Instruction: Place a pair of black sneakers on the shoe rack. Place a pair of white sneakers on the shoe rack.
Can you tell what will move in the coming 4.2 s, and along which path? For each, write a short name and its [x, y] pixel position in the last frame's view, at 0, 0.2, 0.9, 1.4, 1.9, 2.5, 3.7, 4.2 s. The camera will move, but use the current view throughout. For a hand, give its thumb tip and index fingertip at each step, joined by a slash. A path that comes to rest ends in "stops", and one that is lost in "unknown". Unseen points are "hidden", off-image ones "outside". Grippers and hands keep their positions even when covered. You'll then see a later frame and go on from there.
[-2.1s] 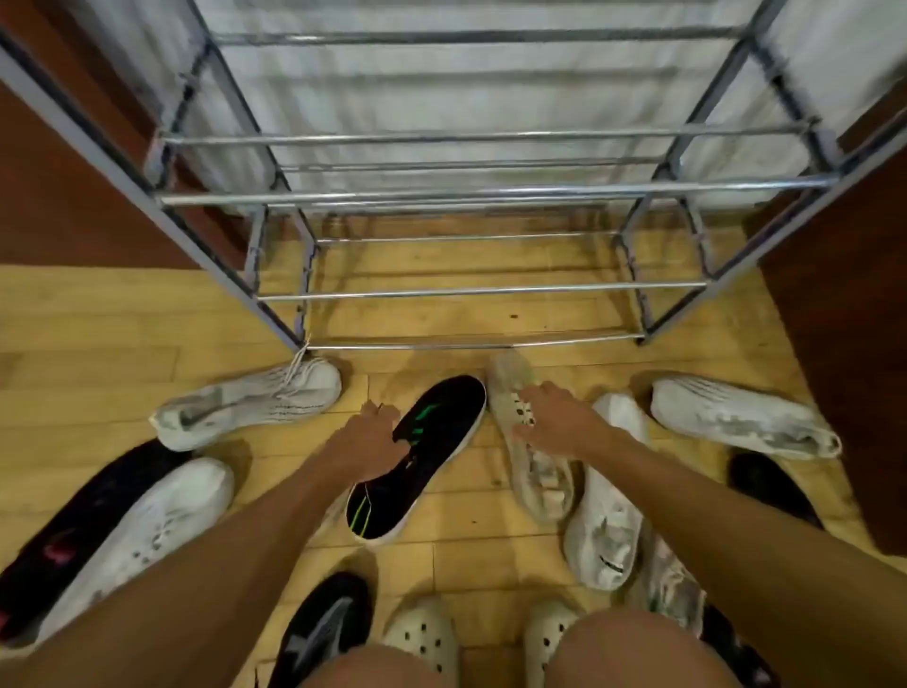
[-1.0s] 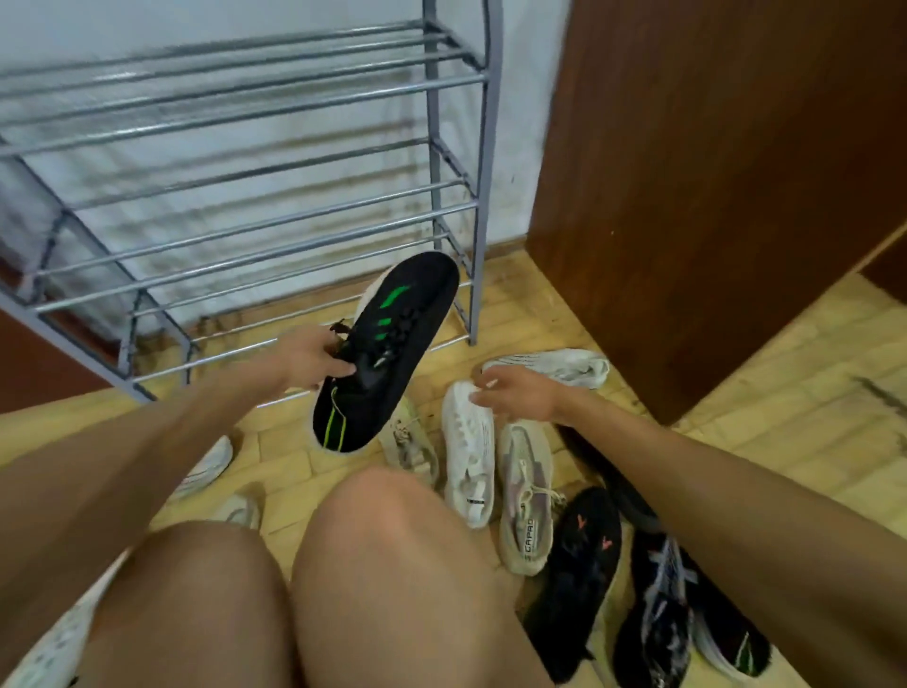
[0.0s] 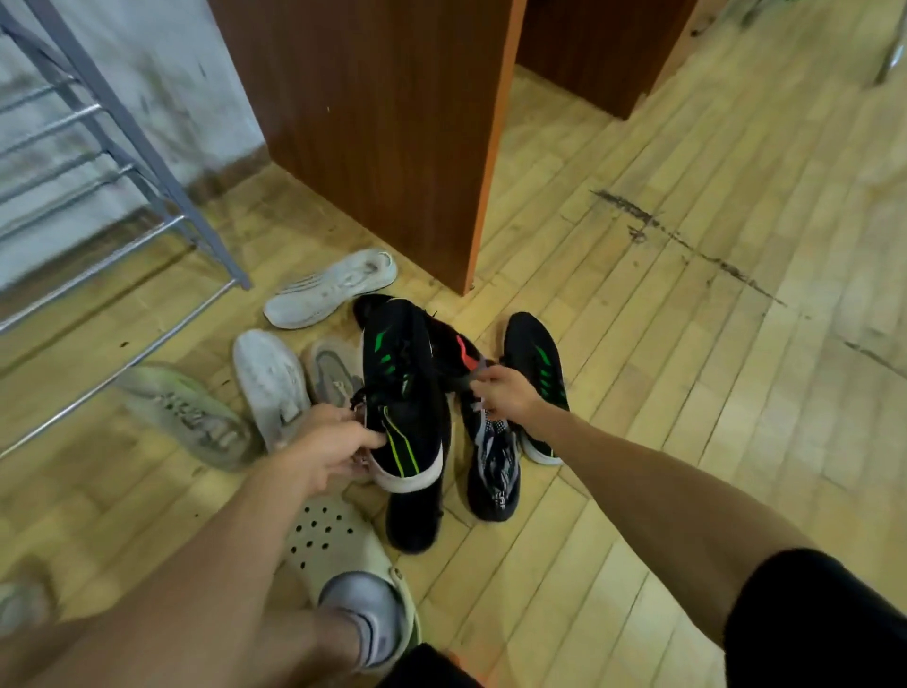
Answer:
black sneaker with green stripes: [401, 394] [390, 381] [370, 350] [310, 378] [191, 374] [140, 326] [143, 307] [143, 307]
black sneaker with green stripes: [536, 376] [536, 376] [530, 374] [461, 355] [267, 352] [174, 279] [184, 274] [184, 274]
left hand: [383, 447]/[383, 431] [382, 423]/[372, 414] [380, 405]/[367, 394] [313, 430]/[296, 420] [188, 421]/[181, 416] [137, 351]/[129, 352] [194, 386]/[205, 384] [256, 416]/[238, 414]
right hand: [470, 386]/[475, 383] [537, 426]/[565, 395] [540, 415]/[564, 412] [508, 390]/[513, 397] [328, 363]/[337, 369] [227, 291]/[230, 302] [264, 342]/[276, 329] [288, 393]/[302, 380]

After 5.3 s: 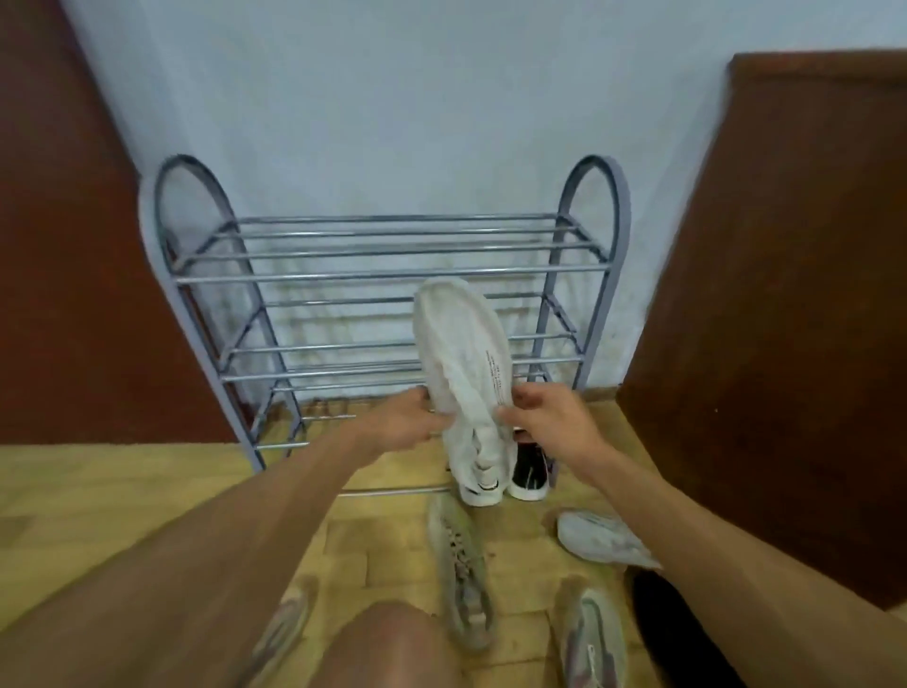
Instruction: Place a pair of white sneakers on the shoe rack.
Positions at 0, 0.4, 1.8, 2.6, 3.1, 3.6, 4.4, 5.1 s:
white sneaker with black heel tab: [465, 389] [253, 297] [204, 649] [176, 684] [312, 550] [357, 484] [360, 447] [363, 441]
white sneaker with black heel tab: [141, 655] [141, 655] [141, 655] [99, 660] [254, 551] [308, 483] [319, 449] [319, 443]
left hand: [463, 415]/[454, 397] [247, 337]/[256, 338] outside outside [193, 609]/[193, 612] [285, 515]/[287, 523] [305, 479]/[308, 480] [210, 629]/[214, 622]
right hand: [496, 415]/[486, 403] [278, 346]/[288, 309] outside outside [299, 588]/[310, 570] [353, 511]/[354, 520] [359, 465]/[358, 478] [285, 578]/[283, 577]

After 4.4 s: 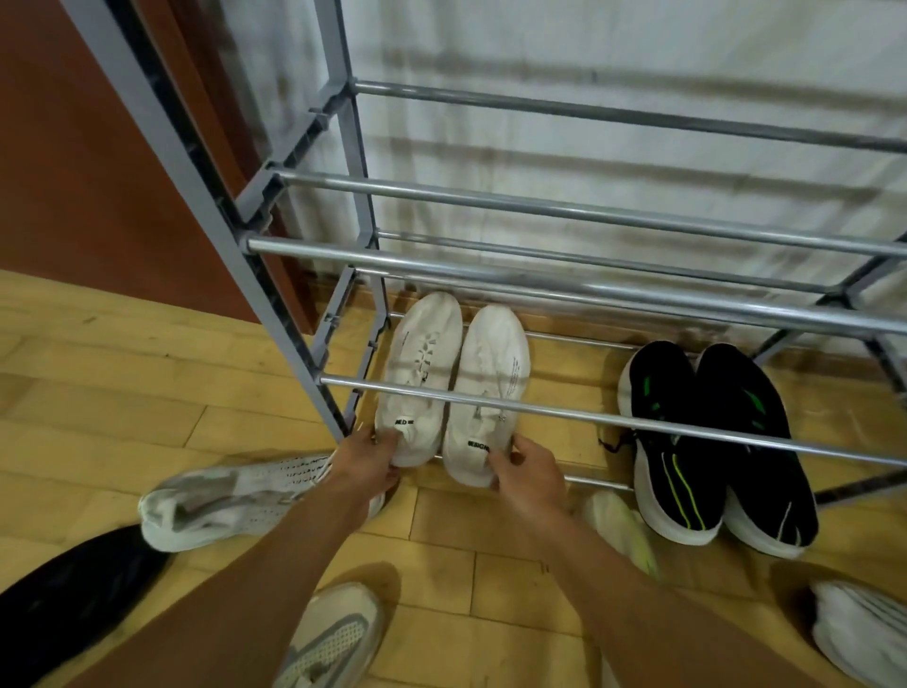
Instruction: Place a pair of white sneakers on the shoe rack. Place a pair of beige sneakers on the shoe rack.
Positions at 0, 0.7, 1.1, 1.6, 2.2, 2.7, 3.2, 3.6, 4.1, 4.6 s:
beige sneaker with grey-mauve panels: [329, 641] [329, 641] [329, 641] [297, 655] [421, 506] outside outside outside outside outside
left hand: [397, 431]/[401, 434] [234, 679]/[246, 647] outside outside outside unknown
right hand: [489, 435]/[482, 453] [365, 683]/[359, 660] outside outside outside unknown

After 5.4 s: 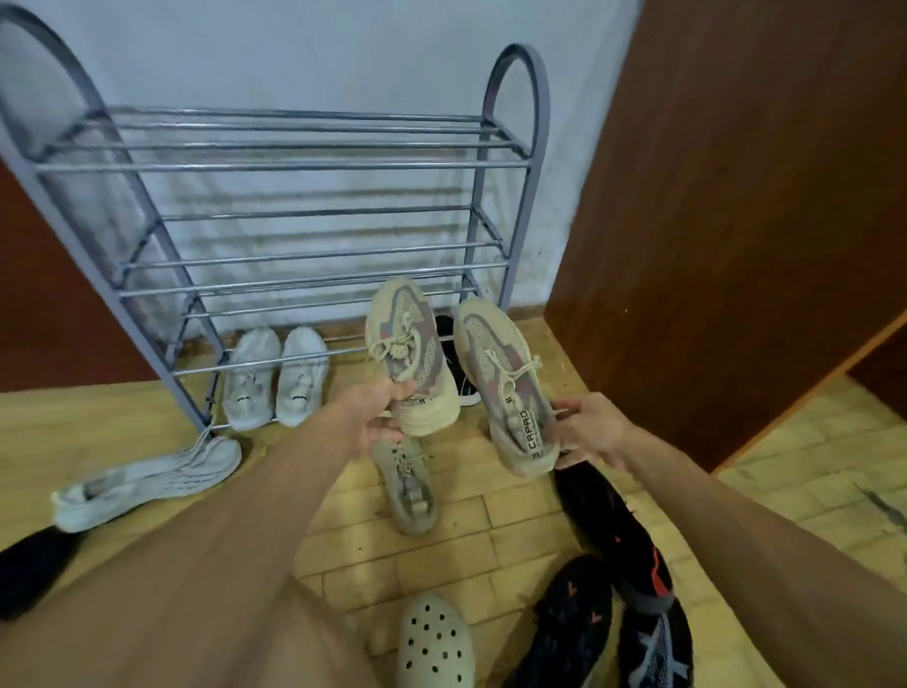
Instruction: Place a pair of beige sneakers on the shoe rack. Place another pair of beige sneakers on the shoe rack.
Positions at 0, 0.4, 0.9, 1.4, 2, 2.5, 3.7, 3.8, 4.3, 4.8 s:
beige sneaker with grey-mauve panels: [411, 355] [402, 365] [408, 324] [408, 305] stops
beige sneaker with grey-mauve panels: [505, 386] [462, 346] [460, 310] [453, 301] stops
beige sneaker with lime accent: [405, 482] [405, 482] [405, 482] [405, 482] [405, 482] [412, 508] outside outside outside [17, 533]
left hand: [420, 391]/[412, 393] [404, 401]/[393, 400] [417, 343]/[407, 346] [412, 314]/[404, 323] [394, 401]/[399, 403] [403, 415]/[405, 422] outside outside outside outside
right hand: [544, 441]/[532, 411] [484, 381]/[484, 368] [472, 337]/[476, 327] [474, 314]/[471, 310] [432, 457]/[452, 453] [438, 528]/[440, 532] outside outside [12, 611]/[26, 556] [51, 611]/[63, 580]

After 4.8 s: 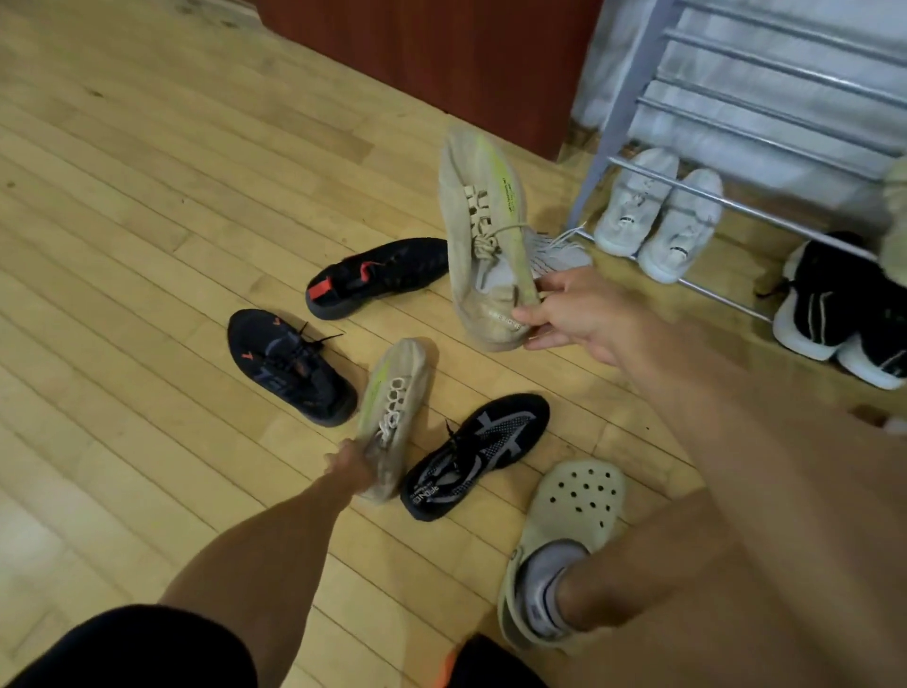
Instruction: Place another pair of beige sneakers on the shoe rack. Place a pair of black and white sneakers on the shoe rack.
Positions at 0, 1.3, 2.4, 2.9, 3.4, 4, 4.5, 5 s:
beige sneaker with lime accent: [486, 238] [807, 217] [748, 152] stops
beige sneaker with lime accent: [391, 417] [688, 205] [699, 116] stops
black sneaker with white-grey pattern: [475, 454] [475, 454] [475, 454] [475, 454] [475, 454] [486, 464] [663, 238] outside
left hand: [379, 454]/[354, 454] [658, 261]/[638, 252] [686, 128]/[683, 124] [618, 229]/[613, 237] [449, 453]/[439, 442] [463, 493]/[474, 489] [646, 295]/[636, 255] outside
right hand: [509, 320]/[511, 299] [848, 277]/[868, 274] [756, 184]/[754, 173] [690, 256]/[665, 238] [635, 370]/[616, 348] [620, 382]/[605, 362] [778, 276]/[798, 293] outside

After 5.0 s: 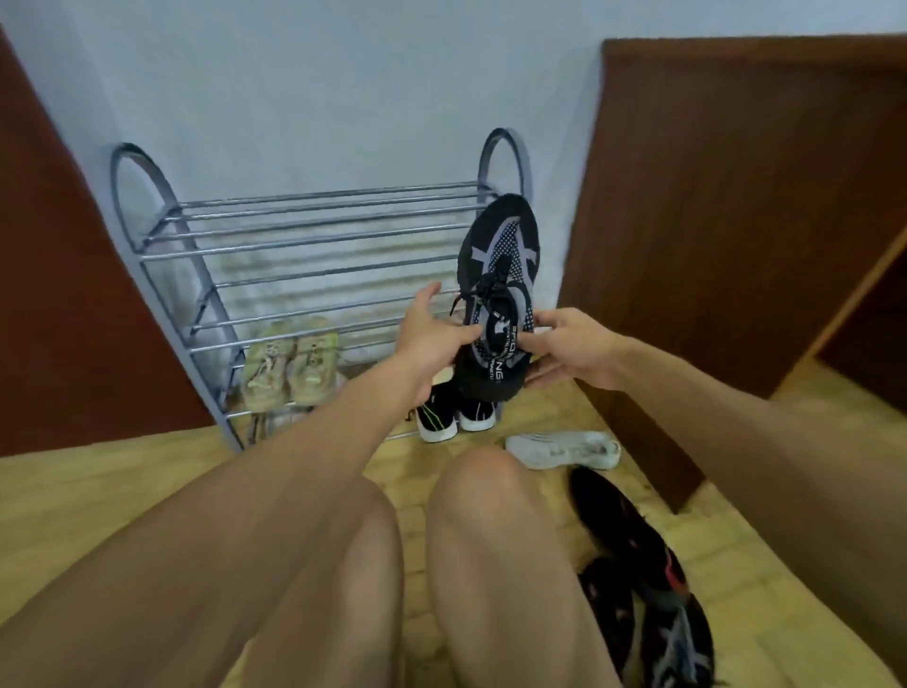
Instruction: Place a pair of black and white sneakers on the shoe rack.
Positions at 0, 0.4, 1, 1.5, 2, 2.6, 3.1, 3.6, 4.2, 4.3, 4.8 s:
black sneaker with white-grey pattern: [496, 298] [609, 376] [637, 469] [615, 476] [576, 453] [567, 453] [469, 393] [439, 293] [426, 279] [426, 279] [438, 277]
black sneaker with white-grey pattern: [676, 645] [676, 645] [676, 645] [713, 684] [756, 654] [677, 544] [541, 381] [497, 288] [467, 265] [467, 266] [479, 274]
left hand: [486, 329]/[449, 287] [619, 449]/[612, 436] [624, 541]/[620, 512] [617, 537]/[605, 516] [582, 505]/[567, 491] [570, 501]/[557, 492] [470, 431]/[461, 424] [438, 326]/[438, 323] [424, 293]/[420, 301] [423, 292]/[419, 303] [494, 343]/[493, 350]
right hand: [515, 345]/[507, 337] [642, 417]/[632, 410] outside outside [776, 680]/outside [698, 590]/[709, 579] [566, 414]/[561, 404] [517, 314]/[516, 309] [491, 275]/[487, 279] [495, 277]/[487, 284] [556, 362]/[546, 363]

